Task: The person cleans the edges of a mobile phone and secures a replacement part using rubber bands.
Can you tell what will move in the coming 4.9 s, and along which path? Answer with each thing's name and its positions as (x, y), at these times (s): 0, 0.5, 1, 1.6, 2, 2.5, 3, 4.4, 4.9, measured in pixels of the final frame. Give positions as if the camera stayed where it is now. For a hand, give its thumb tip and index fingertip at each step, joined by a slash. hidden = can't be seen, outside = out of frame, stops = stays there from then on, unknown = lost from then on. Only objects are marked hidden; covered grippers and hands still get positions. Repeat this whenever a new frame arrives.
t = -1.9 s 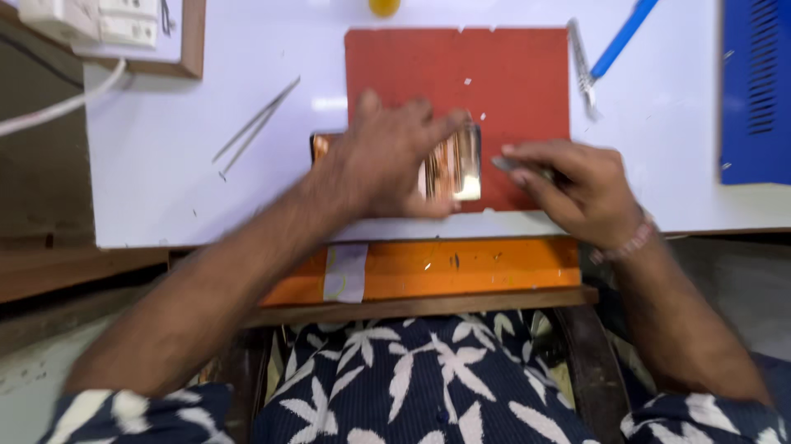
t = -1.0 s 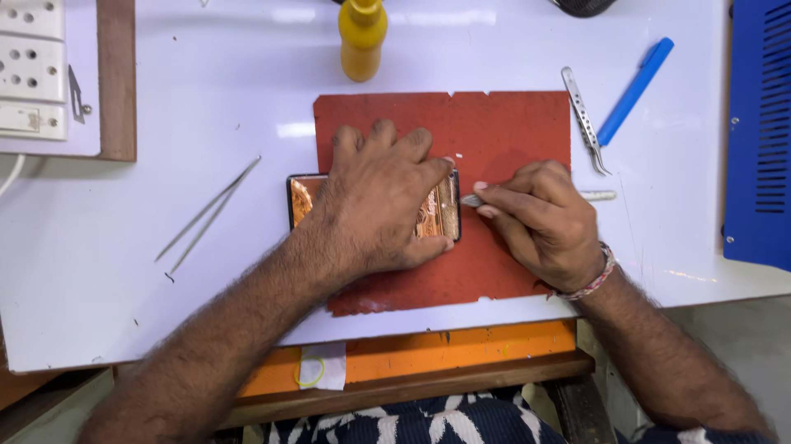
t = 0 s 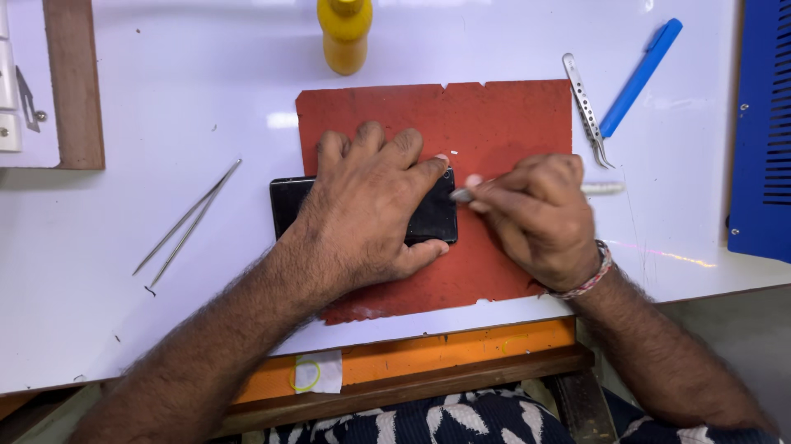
right hand: (466, 205)/(468, 190) (466, 212)/(462, 199) (467, 212)/(464, 201) (468, 218)/(464, 204) (467, 212)/(465, 196) (464, 203)/(461, 186) (467, 213)/(462, 198) (465, 207)/(461, 192) (466, 218)/(463, 207)

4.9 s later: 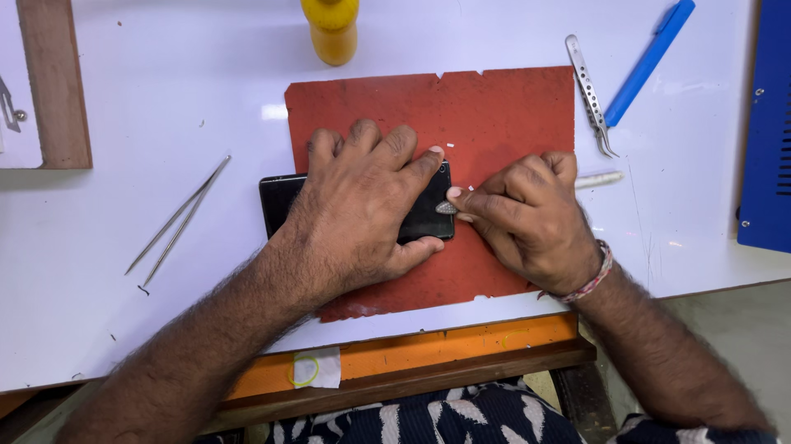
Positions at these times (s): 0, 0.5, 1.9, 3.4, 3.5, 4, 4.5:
metal scalpel: (529, 192) (538, 198) (541, 151) (527, 183) (536, 183) (537, 181) (542, 177)
left hand: (434, 252)/(431, 156) (431, 252)/(431, 156) (419, 243)/(408, 165) stops
right hand: (466, 215)/(462, 204) (471, 211)/(473, 200) (481, 192)/(477, 168) (467, 208)/(460, 195) (465, 206)/(460, 194) (465, 200)/(461, 191) (468, 194)/(462, 182)

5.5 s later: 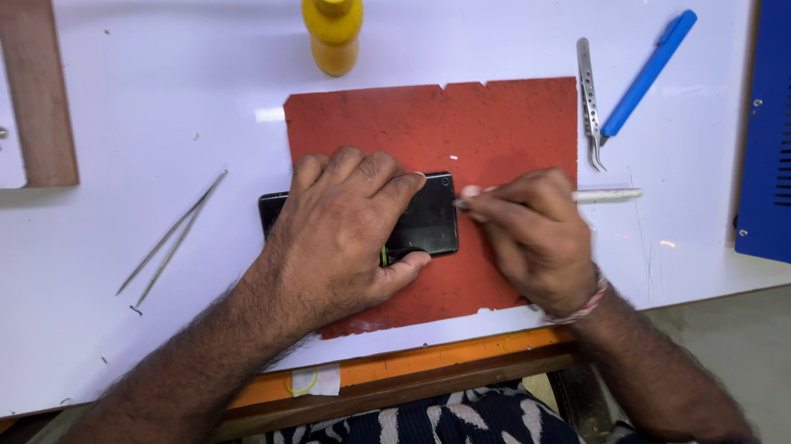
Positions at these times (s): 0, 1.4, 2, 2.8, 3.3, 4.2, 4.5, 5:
metal scalpel: (548, 197) (630, 359) (605, 292) (630, 289) (635, 292) (634, 291) (639, 288) (676, 315)
yellow squeeze bottle: (332, 31) (332, 31) (506, 81) (589, 156) (596, 152) (611, 158) (613, 158) (336, 10)
left hand: (422, 263)/(414, 179) (375, 71)/outside (522, 132)/(508, 76) (587, 150)/(593, 128) (591, 147)/(611, 122) (611, 148)/(636, 121) (613, 147)/(637, 120) (385, 58)/outside
right hand: (467, 218)/(460, 206) (650, 345)/(629, 333) (653, 227)/(625, 208) (658, 223)/(631, 194) (661, 223)/(633, 197) (660, 221)/(631, 196) (665, 219)/(635, 192) (688, 259)/(656, 228)

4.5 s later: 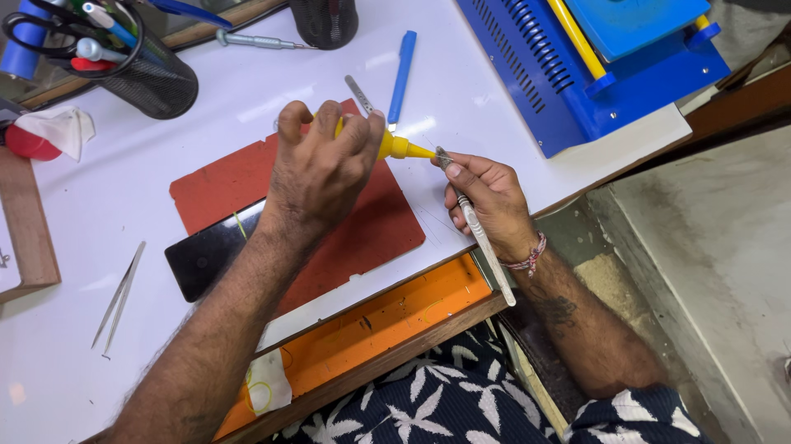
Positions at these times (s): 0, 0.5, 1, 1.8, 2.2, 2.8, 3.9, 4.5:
metal scalpel: (476, 227) (511, 235) (501, 153) (425, 174) (346, 191) (339, 188) (338, 177) (340, 180)
yellow squeeze bottle: (382, 143) (153, 132) (128, 109) (113, 136) stops
left hand: (365, 136)/(368, 115) (190, 143)/(148, 112) (161, 123)/(108, 100) (282, 234)/(252, 174) (303, 260)/(276, 200) stops
right hand: (452, 168)/(435, 160) (485, 188)/(462, 178) (486, 143)/(481, 141) (409, 177)/(392, 160) (314, 217)/(310, 205) (311, 220)/(301, 208) stops

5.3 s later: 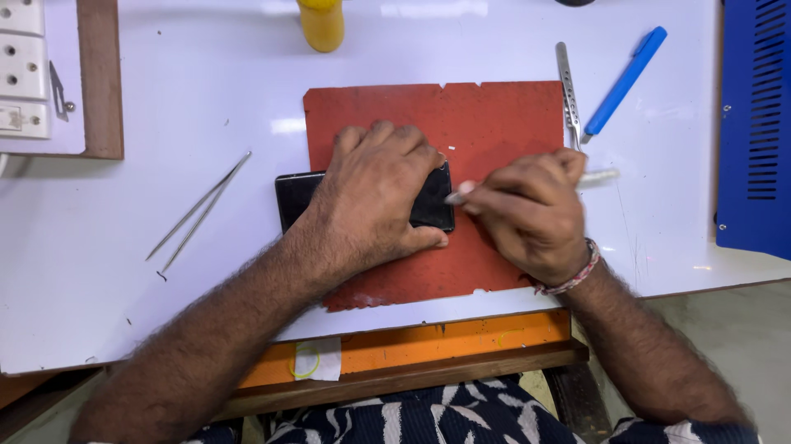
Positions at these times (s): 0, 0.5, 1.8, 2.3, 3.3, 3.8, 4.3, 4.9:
black smartphone with rubber band: (365, 202) (365, 202) (365, 198) (365, 200) (362, 199) (377, 208) (356, 214) (512, 254)
metal scalpel: (531, 186) (534, 177) (529, 186) (534, 197) (530, 191) (573, 173) (596, 171) (635, 254)
left hand: (440, 242)/(431, 158) (440, 242)/(430, 162) (442, 240)/(433, 158) (444, 242)/(433, 159) (442, 242)/(433, 159) (385, 280)/(361, 137) (312, 278)/(286, 186) (516, 292)/(529, 185)
right hand: (463, 202)/(459, 193) (465, 195)/(462, 186) (467, 195)/(453, 184) (468, 206)/(459, 189) (466, 196)/(457, 180) (551, 160)/(554, 141) (576, 165)/(603, 149) (614, 271)/(650, 248)

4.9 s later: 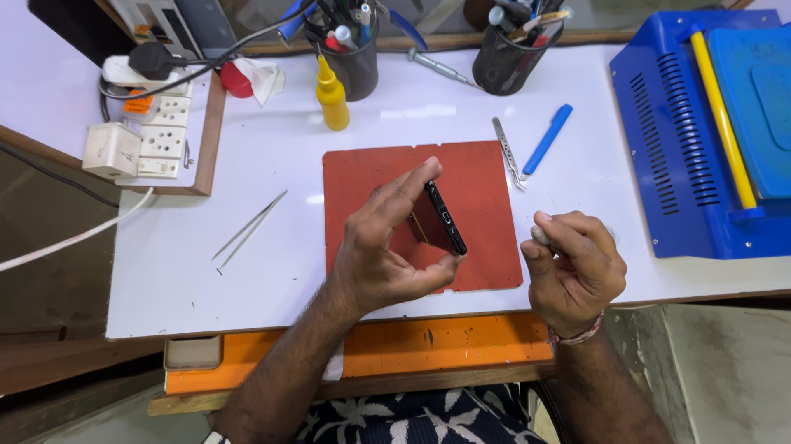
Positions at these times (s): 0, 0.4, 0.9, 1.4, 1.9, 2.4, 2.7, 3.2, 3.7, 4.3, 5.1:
black smartphone with rubber band: (439, 218) (440, 232) (380, 224) (372, 218) (381, 217) (379, 221) (379, 223) (381, 225) (384, 227) (391, 227) (391, 227)
metal scalpel: (562, 247) (556, 242) (515, 153) (514, 117) stops
left hand: (454, 256)/(432, 163) (452, 264)/(429, 180) (408, 250)/(341, 187) (397, 248)/(319, 198) (393, 259)/(338, 207) (386, 264)/(300, 200) (385, 263)/(307, 204) (386, 264)/(316, 205) (386, 267)/(327, 210) (493, 96)/outside (513, 79)/(506, 10)
right hand: (526, 240)/(542, 218) (518, 237)/(529, 215) (484, 169)/(466, 151) (467, 156)/(467, 134) (584, 38)/(592, 1) (603, 4)/(583, 1) outside outside (546, 3)/outside outside outside

